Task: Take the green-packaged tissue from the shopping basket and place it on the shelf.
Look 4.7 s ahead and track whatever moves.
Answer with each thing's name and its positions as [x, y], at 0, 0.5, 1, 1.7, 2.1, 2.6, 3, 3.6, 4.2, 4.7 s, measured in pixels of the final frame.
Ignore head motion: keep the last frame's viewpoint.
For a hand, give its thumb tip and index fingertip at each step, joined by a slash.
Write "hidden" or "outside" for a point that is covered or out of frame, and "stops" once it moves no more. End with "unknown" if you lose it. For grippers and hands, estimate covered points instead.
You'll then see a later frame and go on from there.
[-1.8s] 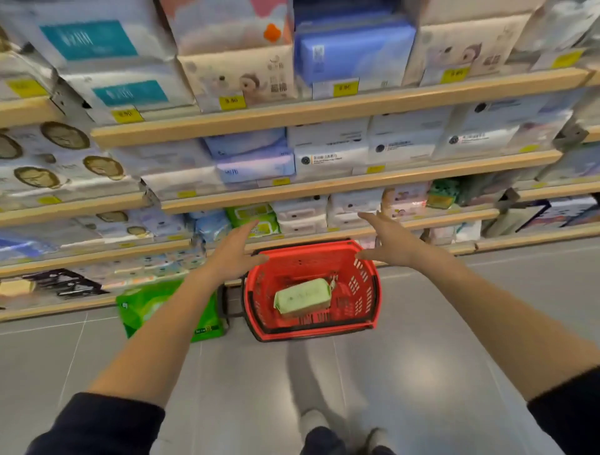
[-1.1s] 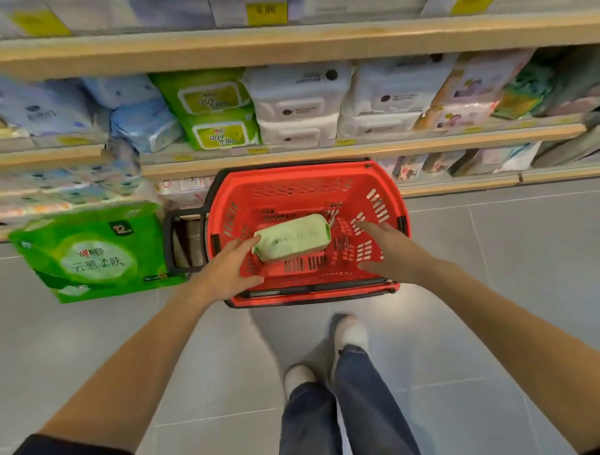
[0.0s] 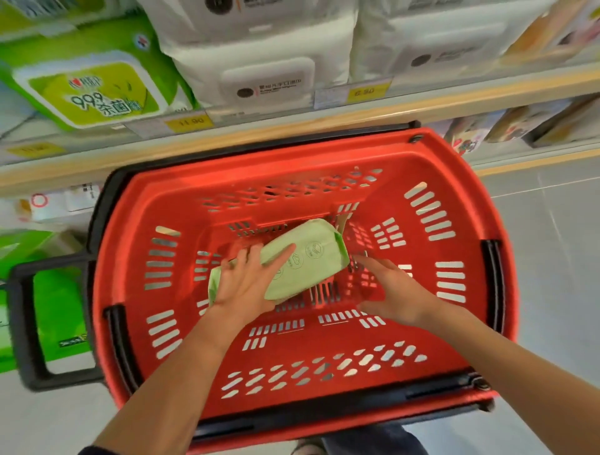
light green avocado-print tissue pack: [281, 266] [267, 269] hidden hidden hidden hidden hidden hidden hidden hidden
left hand: [281, 308]/[290, 240] [234, 392]/[187, 165] unknown
right hand: [354, 305]/[352, 252] [377, 382]/[419, 223] unknown

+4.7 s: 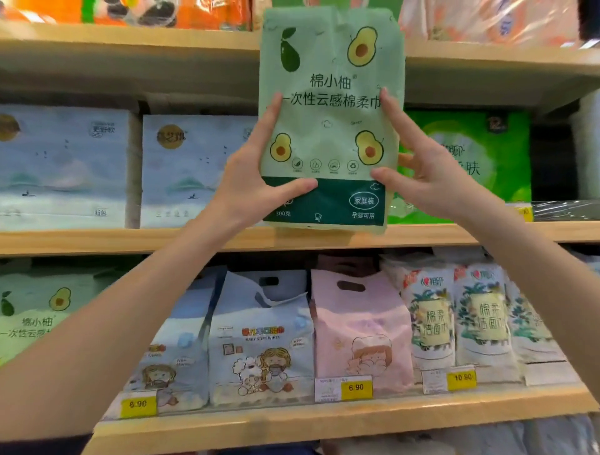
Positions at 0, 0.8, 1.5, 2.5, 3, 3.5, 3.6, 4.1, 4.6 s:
light green avocado-print tissue pack: [330, 114] [336, 120] [326, 131] [322, 168] [322, 168] [320, 167] [320, 167] [320, 167] hidden
left hand: [317, 178]/[280, 92] [331, 171]/[298, 95] [320, 182]/[297, 113] [314, 206]/[305, 142] [312, 204]/[299, 143] [306, 201]/[296, 142] [300, 194]/[294, 144] [221, 287]/[230, 252] unknown
right hand: [372, 168]/[379, 87] [363, 161]/[378, 95] [355, 172]/[365, 114] [347, 198]/[344, 149] [345, 199]/[345, 149] [356, 198]/[353, 153] [358, 197]/[354, 159] [320, 295]/[315, 264] outside

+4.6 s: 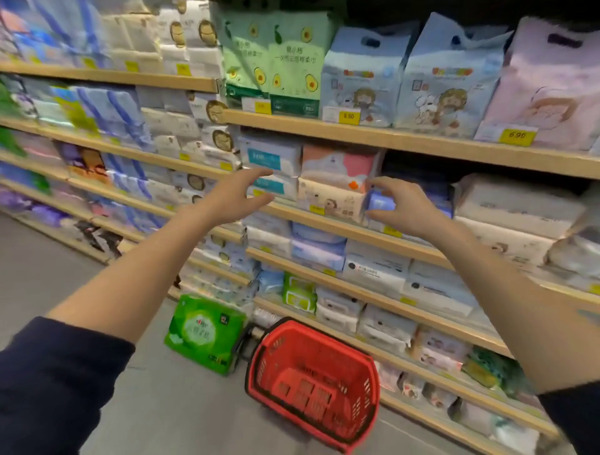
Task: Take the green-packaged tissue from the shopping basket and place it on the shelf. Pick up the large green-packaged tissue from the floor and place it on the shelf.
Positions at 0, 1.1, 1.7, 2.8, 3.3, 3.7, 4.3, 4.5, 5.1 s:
large bright green tissue multipack: [204, 332] [204, 332] [204, 332] [204, 332] [204, 332] [207, 329] [209, 331] [207, 328] [182, 292]
left hand: [274, 193]/[273, 168] outside outside [119, 274]/[139, 263] [157, 322]/[168, 305] [177, 330]/[184, 308] [180, 334]/[186, 307] [178, 332]/[184, 307] [146, 297]/[153, 265]
right hand: [367, 212]/[367, 180] [30, 409]/[46, 359] [89, 317]/[101, 290] [161, 293]/[183, 284] [198, 341]/[217, 323] [214, 351]/[232, 330] [217, 353]/[230, 329] [214, 351]/[227, 328] [189, 319]/[205, 291]

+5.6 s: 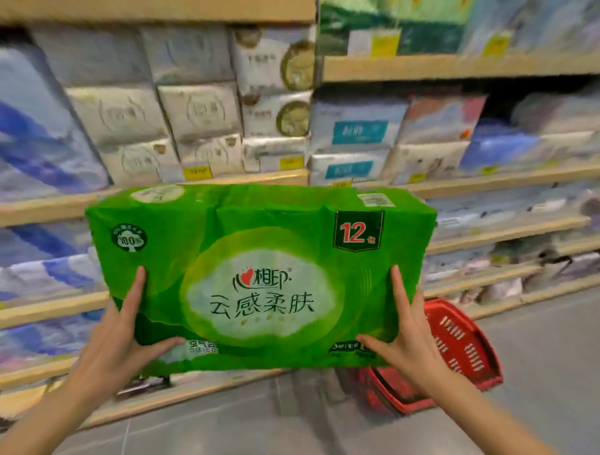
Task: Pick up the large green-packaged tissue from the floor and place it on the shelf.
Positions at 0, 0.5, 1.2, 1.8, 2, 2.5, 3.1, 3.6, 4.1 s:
large bright green tissue multipack: [262, 281] outside outside outside outside outside outside outside outside
left hand: [193, 336]/[143, 254] [526, 147]/outside outside outside outside outside outside outside outside

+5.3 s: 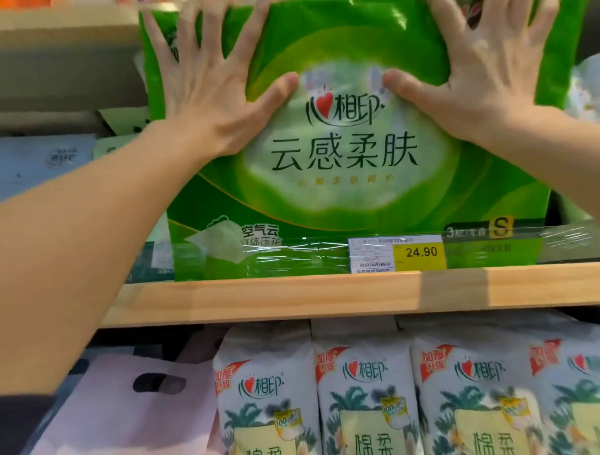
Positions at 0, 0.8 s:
large bright green tissue multipack: [352, 136] [349, 167]
left hand: [295, 76]/outside [282, 114]/[266, 68]
right hand: [385, 74]/outside [383, 105]/[403, 65]

